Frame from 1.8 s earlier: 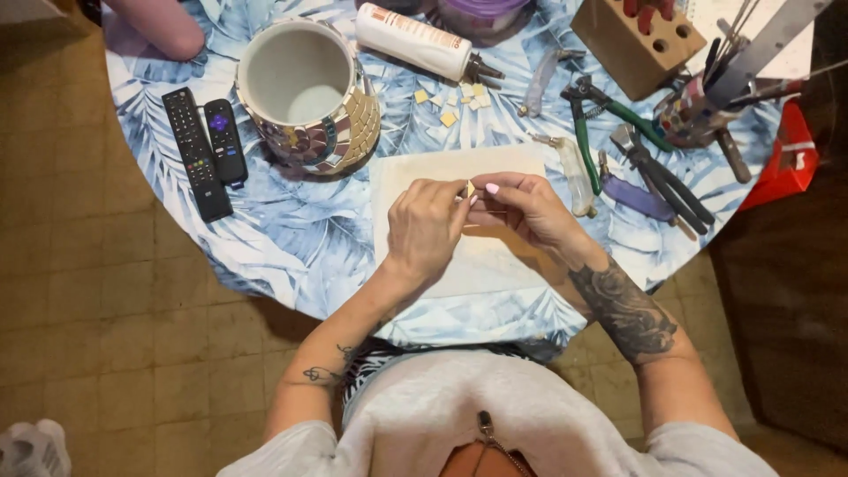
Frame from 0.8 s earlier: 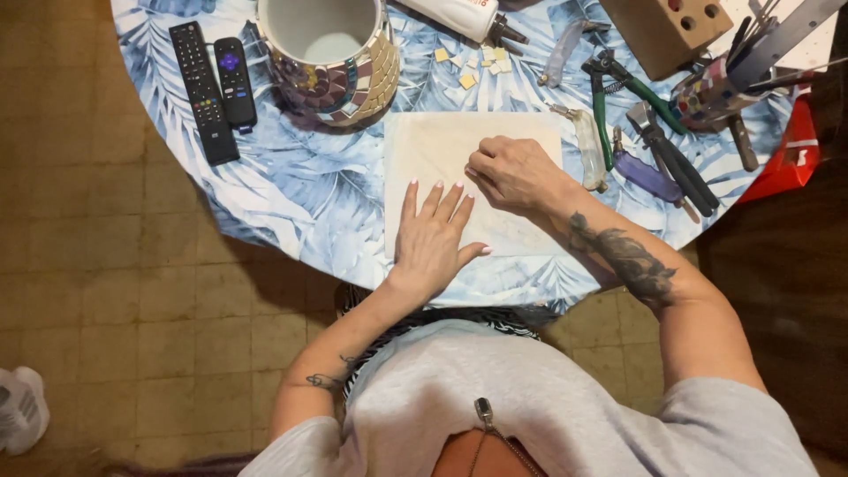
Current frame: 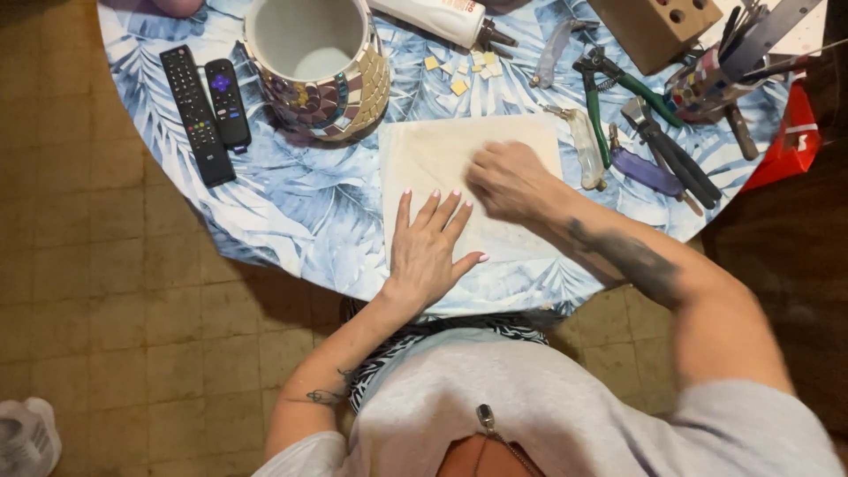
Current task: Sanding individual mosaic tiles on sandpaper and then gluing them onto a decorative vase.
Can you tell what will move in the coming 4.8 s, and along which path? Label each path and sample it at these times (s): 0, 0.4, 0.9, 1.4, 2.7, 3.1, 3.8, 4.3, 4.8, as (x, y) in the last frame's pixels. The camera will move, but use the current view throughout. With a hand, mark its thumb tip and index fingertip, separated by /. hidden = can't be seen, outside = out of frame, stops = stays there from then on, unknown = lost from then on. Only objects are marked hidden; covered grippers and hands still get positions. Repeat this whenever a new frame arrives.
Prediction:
left hand: (487, 257)/(470, 206) (486, 256)/(469, 207) (486, 252)/(469, 202) (486, 249)/(469, 201) (478, 242)/(465, 194) (481, 246)/(467, 200) (492, 187)/(486, 150) (470, 230)/(470, 194) (469, 232)/(471, 194)
right hand: (468, 184)/(481, 183) (426, 153)/(434, 156) (451, 170)/(461, 171) (501, 199)/(512, 202) (497, 196)/(507, 199) (471, 185)/(481, 181) (508, 174)/(510, 191) (492, 180)/(505, 183) (501, 193)/(512, 195)

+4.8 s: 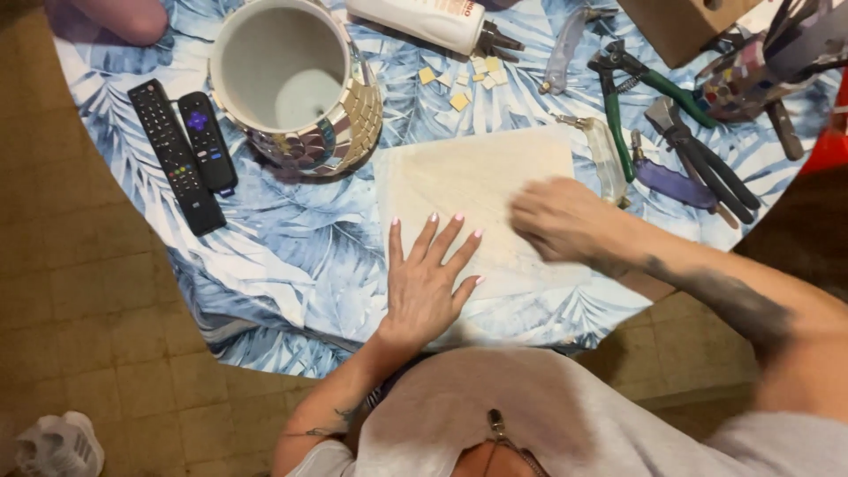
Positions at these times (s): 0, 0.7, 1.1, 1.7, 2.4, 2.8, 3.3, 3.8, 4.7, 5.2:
small yellow mosaic tile: hidden hidden hidden (520, 223) (502, 221) (494, 223) (492, 223) hidden hidden hidden
left hand: (481, 277)/(480, 236) (478, 278)/(479, 236) (479, 278)/(480, 237) (508, 244)/(511, 203) (492, 231)/(496, 224) (494, 235)/(492, 222) (492, 235)/(488, 211) (496, 272)/(478, 231) (480, 279)/(482, 244) (479, 281)/(480, 243)
right hand: (512, 229)/(525, 228) (531, 243)/(546, 241) (416, 182)/(427, 184) (533, 227)/(523, 237) (514, 211)/(504, 226) (496, 210)/(495, 217) (496, 209)/(495, 224) (492, 220)/(506, 232) (523, 249)/(533, 245) (500, 229)/(513, 228)

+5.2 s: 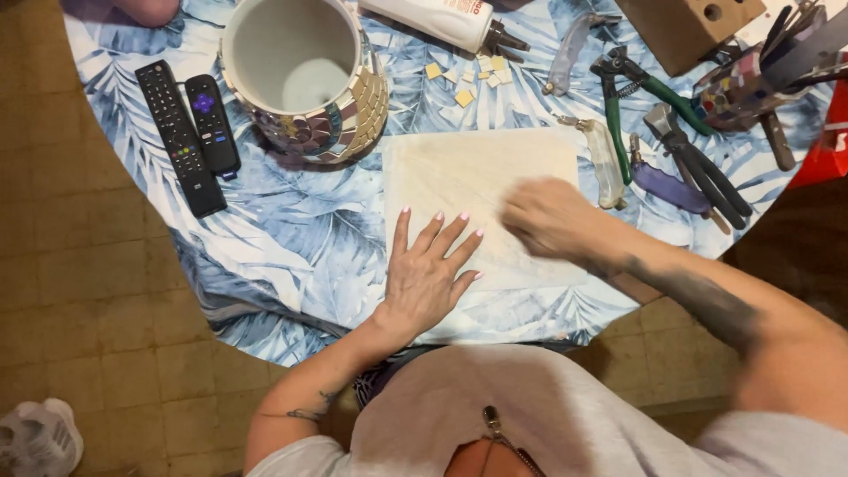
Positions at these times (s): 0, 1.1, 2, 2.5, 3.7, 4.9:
left hand: (478, 272)/(481, 235) (481, 210)/(474, 209) (492, 222)/(486, 209) (476, 275)/(471, 236) (476, 275)/(471, 235) (492, 220)/(494, 192)
right hand: (501, 222)/(514, 222) (506, 193)/(495, 205) (491, 207)/(495, 224) (498, 213)/(510, 217) (510, 231)/(520, 230) (515, 199)/(493, 207)

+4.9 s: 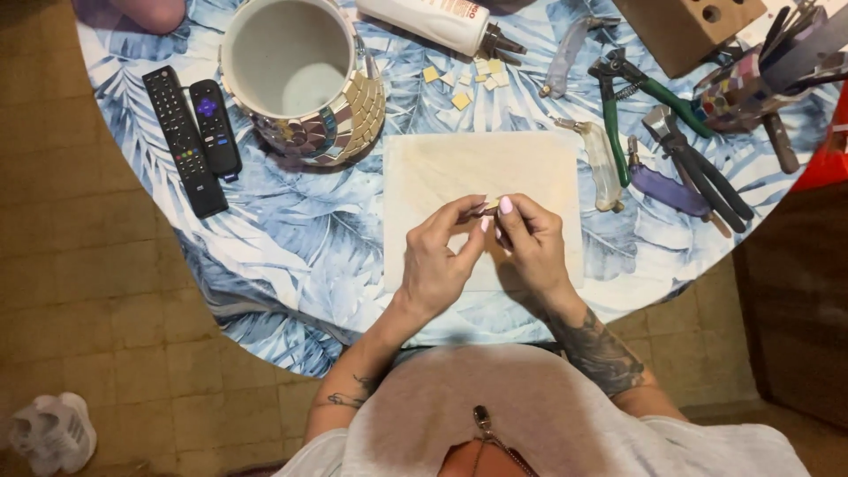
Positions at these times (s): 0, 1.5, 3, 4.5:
left hand: (482, 223)/(483, 195) (475, 223)/(481, 204) (481, 241)/(479, 205) (477, 281)/(477, 242)
right hand: (506, 202)/(485, 210) (496, 207)/(476, 221) (479, 215)/(475, 223) (518, 239)/(531, 238)

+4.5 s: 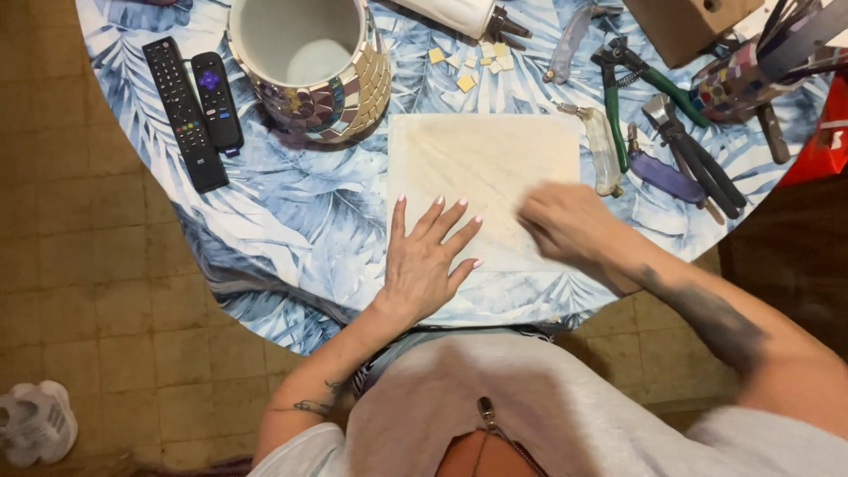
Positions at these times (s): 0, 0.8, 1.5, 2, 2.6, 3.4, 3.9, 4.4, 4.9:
small yellow mosaic tile: hidden (493, 197) (479, 203) (484, 188) (489, 173) (516, 166) (548, 156) (518, 160) (481, 142)
mosaic-covered vase: (310, 61) (310, 61) (310, 61) (310, 61) (310, 45) (395, 97) (461, 100) (466, 98) (462, 92)
left hand: (479, 260)/(480, 222) (485, 207)/(494, 187) (472, 206)/(478, 189) (462, 217)/(440, 246) (327, 42)/(316, 78) outside/(370, 66) outside/(432, 54) outside/(433, 54) (494, 23)/(431, 43)
right hand: (520, 221)/(532, 221) (504, 193)/(484, 218) (482, 206)/(488, 187) (490, 185)/(485, 183) (499, 177)/(496, 159) (514, 172)/(522, 159) (547, 162)/(560, 150) (528, 160)/(523, 144) (493, 141)/(490, 135)

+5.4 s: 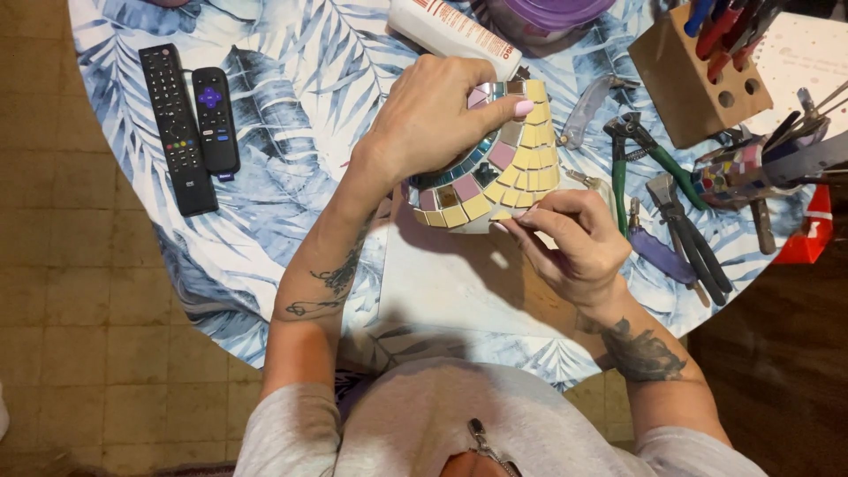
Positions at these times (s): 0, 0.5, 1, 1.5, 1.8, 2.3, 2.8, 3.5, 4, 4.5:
right hand: (506, 218)/(527, 213) (510, 216)/(522, 208) (512, 215)/(520, 207) (508, 215)/(521, 207) (509, 215)/(522, 207) (507, 211)/(539, 205) stops

